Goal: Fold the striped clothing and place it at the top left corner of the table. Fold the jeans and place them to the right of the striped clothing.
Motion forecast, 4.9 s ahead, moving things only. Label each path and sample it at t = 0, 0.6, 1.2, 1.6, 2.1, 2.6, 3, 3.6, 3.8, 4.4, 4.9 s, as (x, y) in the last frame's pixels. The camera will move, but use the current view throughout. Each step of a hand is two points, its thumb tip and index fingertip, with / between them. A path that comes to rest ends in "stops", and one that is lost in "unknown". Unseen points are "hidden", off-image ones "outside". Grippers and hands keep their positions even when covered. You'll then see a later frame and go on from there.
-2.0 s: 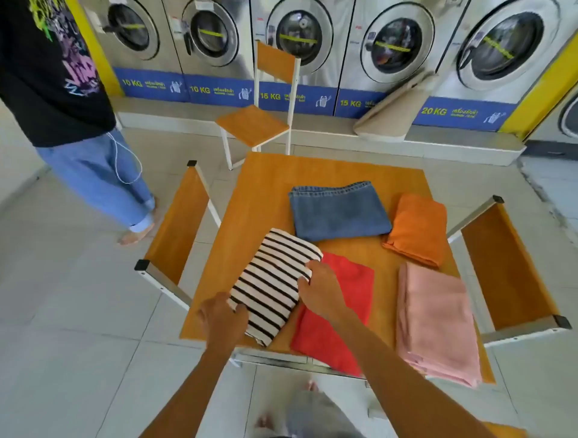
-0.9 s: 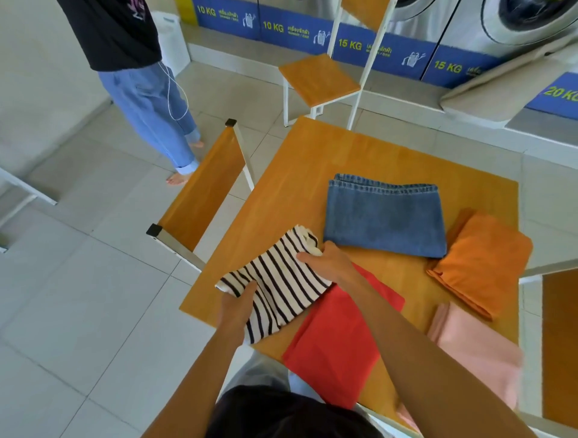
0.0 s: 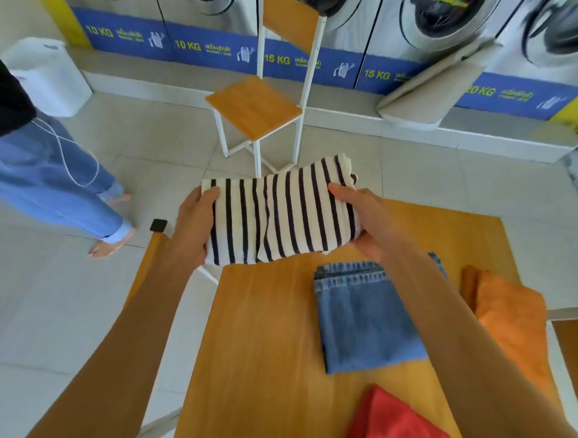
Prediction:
black and white striped garment: (278, 215) (295, 207) stops
folded blue jeans: (375, 314) (375, 314) (375, 314) (375, 314) (376, 307) (378, 309) (379, 309) (390, 297) (419, 249) (411, 221) (411, 222)
left hand: (214, 191)/(215, 185) (262, 205)/(259, 190) (264, 208)/(256, 191) (278, 246)/(261, 220) (342, 304)/(330, 320) (342, 304)/(327, 324) (340, 301)/(314, 319) (342, 287)/(336, 289) (370, 237)/(356, 236) (369, 228)/(359, 218) (370, 264)/(354, 249)
right hand: (328, 191)/(334, 194) (331, 215)/(348, 216) (334, 216)/(351, 218) (359, 231)/(368, 221) (415, 291)/(447, 291) (416, 289)/(439, 303) (417, 291)/(431, 308) (434, 285)/(440, 307) (468, 243)/(472, 264) (450, 231)/(450, 234) (464, 255)/(471, 249)

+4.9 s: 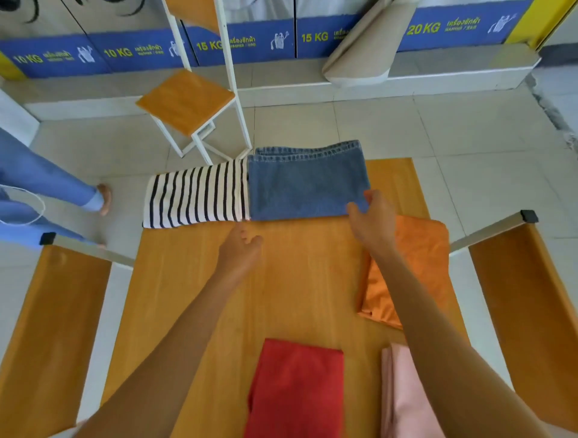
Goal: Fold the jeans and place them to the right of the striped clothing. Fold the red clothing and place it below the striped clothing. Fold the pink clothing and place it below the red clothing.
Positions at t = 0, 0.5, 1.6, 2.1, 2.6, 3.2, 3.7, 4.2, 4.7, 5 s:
folded red garment: (297, 391) (296, 426) outside (235, 430) (221, 350) (201, 255) (195, 259) stops
folded pink garment: (408, 396) (408, 396) (408, 396) (408, 396) (408, 396) (408, 396) (408, 396) (408, 396) (408, 396) outside
left hand: (259, 234)/(250, 223) (268, 363)/(260, 357) outside (187, 421)/(178, 409) (175, 348)/(168, 330) (195, 258)/(170, 234) (184, 278)/(164, 248) (244, 391)/(244, 350) outside outside
right hand: (351, 206)/(362, 198) (307, 374)/(325, 348) (262, 434)/(294, 409) (261, 404)/(284, 398) (249, 320)/(258, 313) (245, 250)/(244, 246) (247, 269)/(257, 261) (287, 389)/(288, 380) outside outside

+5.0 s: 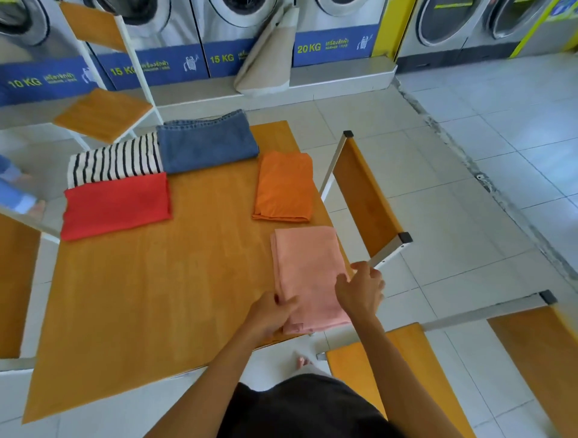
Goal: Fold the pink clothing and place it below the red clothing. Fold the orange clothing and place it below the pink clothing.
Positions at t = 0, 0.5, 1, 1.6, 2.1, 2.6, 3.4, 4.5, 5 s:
folded pink garment: (312, 277) (270, 286) (262, 294) (172, 287) (122, 262) (115, 261) (108, 261) stops
folded orange garment: (284, 186) (284, 186) (284, 186) (284, 186) (284, 186) (284, 186) (284, 186) (251, 241) (207, 280)
left hand: (300, 296)/(287, 299) (215, 301)/(203, 308) (245, 302)/(231, 319) (114, 293)/(113, 300) (62, 258)/(65, 265) (67, 270)/(45, 258) (207, 227)/(212, 222) (225, 249)/(220, 253) (160, 262)/(162, 271)
right hand: (343, 276)/(352, 267) (316, 278)/(325, 269) (277, 265)/(297, 255) (185, 259)/(194, 256) (146, 240)/(154, 244) (147, 247)/(152, 245) (267, 206)/(275, 202) (285, 213)/(303, 207) (231, 244)/(244, 254)

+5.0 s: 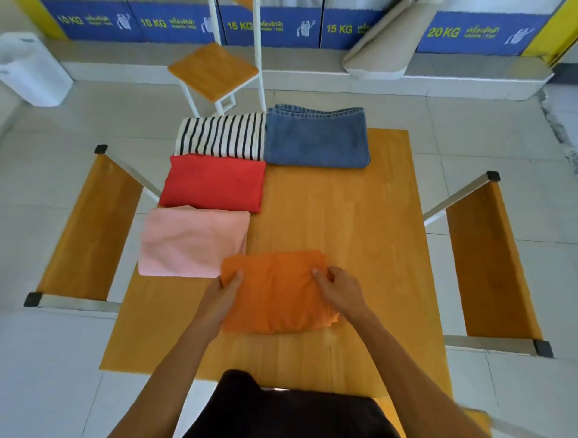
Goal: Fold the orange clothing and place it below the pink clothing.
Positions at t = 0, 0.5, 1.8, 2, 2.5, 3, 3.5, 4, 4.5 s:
folded orange garment: (277, 292) (227, 310) (191, 321) (192, 322) (192, 321) (195, 321) (198, 319) (201, 318) (191, 322)
left hand: (243, 269)/(240, 271) (159, 277)/(172, 287) (129, 280)/(125, 279) (142, 285)/(142, 281) (136, 276)/(139, 276) (159, 286)/(159, 282) (159, 287)/(163, 287) (157, 283)/(160, 281) (145, 258)/(147, 259)
right hand: (314, 268)/(323, 280) (242, 283)/(243, 276) (223, 297)/(238, 295) (212, 303)/(222, 284) (220, 288)/(224, 284) (216, 287)/(214, 285) (215, 293)/(212, 291) (216, 294)/(209, 292) (231, 277)/(225, 273)

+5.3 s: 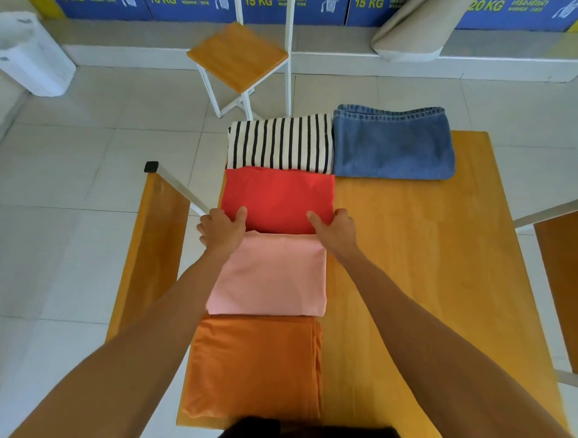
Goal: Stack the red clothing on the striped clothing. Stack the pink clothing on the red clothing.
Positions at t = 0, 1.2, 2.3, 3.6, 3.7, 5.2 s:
folded red garment: (278, 200) (283, 124) (280, 135) (282, 149) stops
folded pink garment: (269, 275) (269, 275) (269, 275) (269, 275) (269, 275) (284, 241)
left hand: (243, 207)/(224, 214) (241, 105)/(226, 108) (231, 132)/(227, 127) (260, 129)/(258, 130) (260, 129)/(259, 129) (237, 201)/(233, 214)
right hand: (310, 212)/(331, 216) (325, 115)/(323, 113) (323, 133)/(322, 136) (297, 134)/(313, 119) (300, 134)/(319, 119) (332, 213)/(333, 228)

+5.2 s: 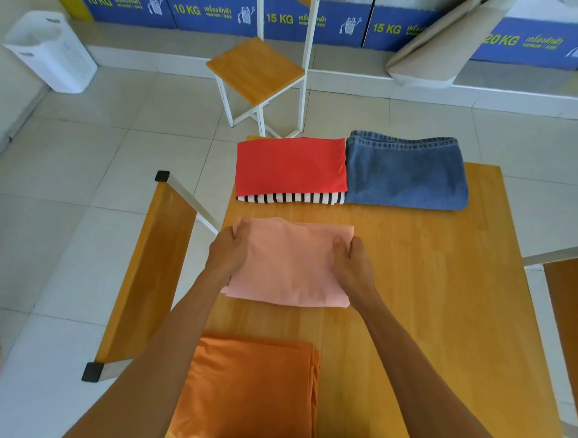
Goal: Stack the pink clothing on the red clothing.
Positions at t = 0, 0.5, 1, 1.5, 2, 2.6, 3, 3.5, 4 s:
folded pink garment: (289, 262) (306, 147) (298, 147) (298, 153) (296, 156) (292, 158) stops
left hand: (245, 217)/(239, 229) (268, 108)/(256, 123) (254, 120)/(247, 134) (276, 138)/(271, 123) (282, 145)/(269, 126) (269, 139)/(262, 127) (265, 138)/(260, 129) (257, 147)/(248, 131) (235, 270)/(230, 252)
right hand: (340, 237)/(340, 252) (351, 129)/(357, 130) (348, 138)/(345, 141) (325, 141)/(322, 118) (312, 150)/(334, 134) (309, 150)/(325, 133) (307, 150)/(323, 133) (309, 163)/(321, 145) (296, 297)/(306, 277)

